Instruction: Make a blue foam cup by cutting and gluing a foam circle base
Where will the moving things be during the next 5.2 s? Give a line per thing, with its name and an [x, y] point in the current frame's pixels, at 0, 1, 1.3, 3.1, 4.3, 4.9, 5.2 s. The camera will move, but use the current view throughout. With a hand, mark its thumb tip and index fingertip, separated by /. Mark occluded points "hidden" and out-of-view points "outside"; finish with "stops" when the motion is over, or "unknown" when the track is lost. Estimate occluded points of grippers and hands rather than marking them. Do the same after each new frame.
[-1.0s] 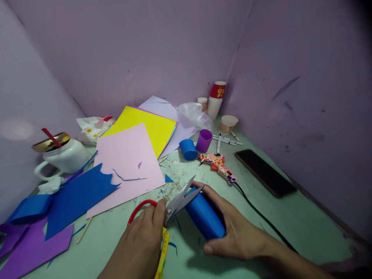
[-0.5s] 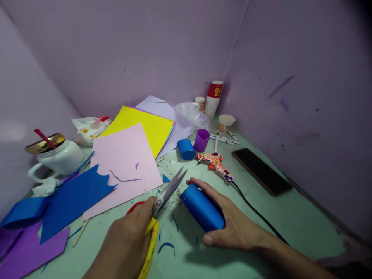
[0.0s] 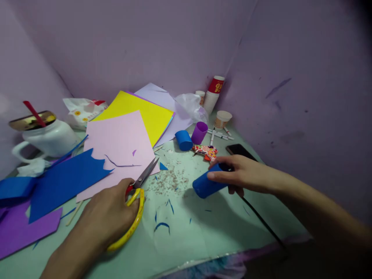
scissors with red and yellow handles: [135, 187] [139, 190] [138, 190] [126, 194] stops
blue foam cup with uneven rim: [209, 182] [191, 192] [194, 192] [187, 180] [152, 161] [147, 162] [161, 172]
smaller blue foam cup: [184, 140] [184, 140] [184, 140] [184, 140] hidden [191, 158] [189, 172]
left hand: [139, 194]/[137, 188] [138, 185]/[134, 188] [133, 179]/[129, 169] [174, 180]/[173, 164] [166, 162]/[151, 158] [158, 163]/[145, 157] [173, 173]/[157, 163]
right hand: [203, 178]/[206, 176] [188, 197]/[194, 197] [191, 188]/[192, 192] [172, 200]/[175, 167] [171, 136]/[175, 132] [187, 164]/[190, 144] [191, 185]/[190, 161]

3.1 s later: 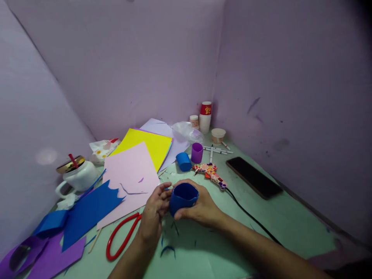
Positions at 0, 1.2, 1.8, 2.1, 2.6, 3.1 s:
blue foam cup with uneven rim: [183, 199] [154, 186] [151, 187] [163, 195] [167, 197] [167, 196]
smaller blue foam cup: [184, 161] hidden [191, 178] [192, 192] [193, 192] [195, 189]
left hand: [173, 200]/[173, 186] [164, 185]/[154, 183] [159, 186]/[150, 182] [173, 195]/[161, 187] stops
right hand: [170, 219]/[173, 189] [172, 160]/[175, 156] [186, 184]/[188, 165] [193, 205]/[190, 181] [189, 201]/[189, 180] [190, 194]/[192, 179]

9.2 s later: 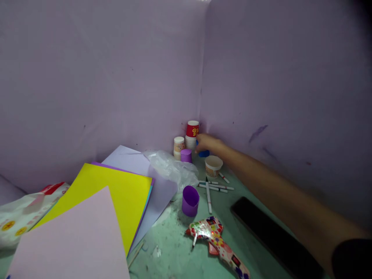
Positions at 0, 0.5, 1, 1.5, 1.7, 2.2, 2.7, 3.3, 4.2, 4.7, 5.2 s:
smaller blue foam cup: [202, 150] [194, 146] [197, 153] stops
right hand: [195, 146]/[196, 142] [191, 149]/[192, 145] [189, 171]/[187, 158] unknown

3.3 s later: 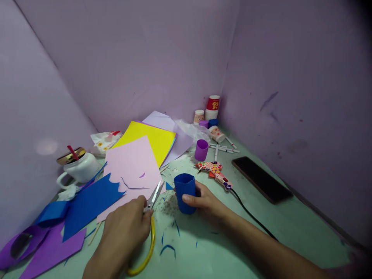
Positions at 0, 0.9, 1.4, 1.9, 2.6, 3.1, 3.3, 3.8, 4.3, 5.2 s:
scissors with red and yellow handles: [148, 208] [141, 202] [137, 199] [126, 199] [141, 191] [150, 185] [154, 183] [153, 189] [156, 193] [158, 196]
blue foam cup with uneven rim: [185, 193] [186, 185] [189, 185] [186, 189] [186, 189] [183, 187] [181, 190] [175, 195] [181, 194] [179, 195]
right hand: [182, 198]/[178, 183] [188, 186]/[182, 180] [193, 177]/[181, 180] [190, 177]/[176, 183] [183, 197]/[179, 187] [177, 202]/[178, 186] [176, 202]/[175, 184] [180, 199]/[171, 180] [174, 210]/[177, 186] [176, 207]/[174, 187]

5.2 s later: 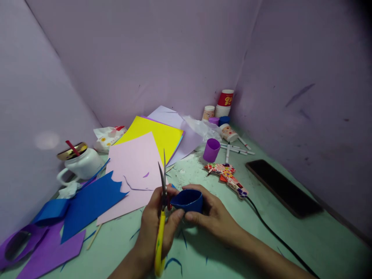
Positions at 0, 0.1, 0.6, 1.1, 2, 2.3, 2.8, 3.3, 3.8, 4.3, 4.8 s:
scissors with red and yellow handles: [163, 201] [164, 201] [159, 195] [165, 203] [165, 203] [164, 204] [164, 204] [163, 205] [165, 204] [165, 205] [168, 206]
blue foam cup with uneven rim: [188, 202] [187, 204] [196, 196] [200, 196] [200, 196] [199, 195] [201, 196] [200, 196] [200, 198] [199, 199] [199, 201]
left hand: [181, 205]/[173, 193] [180, 205]/[174, 194] [159, 202]/[166, 183] [158, 211]/[166, 187] [150, 215]/[167, 188] [151, 209]/[168, 188] [149, 210]/[167, 191] [147, 211]/[166, 194] [151, 208]/[167, 192] [147, 210]/[165, 194] [154, 208]/[170, 192]
right hand: [185, 217]/[183, 192] [185, 217]/[181, 194] [193, 201]/[191, 187] [193, 202]/[191, 189] [194, 205]/[190, 189] [193, 205]/[190, 191] [193, 204]/[191, 192] [193, 205]/[193, 195] [192, 207]/[190, 198] [190, 206]/[190, 200] [190, 209]/[189, 201]

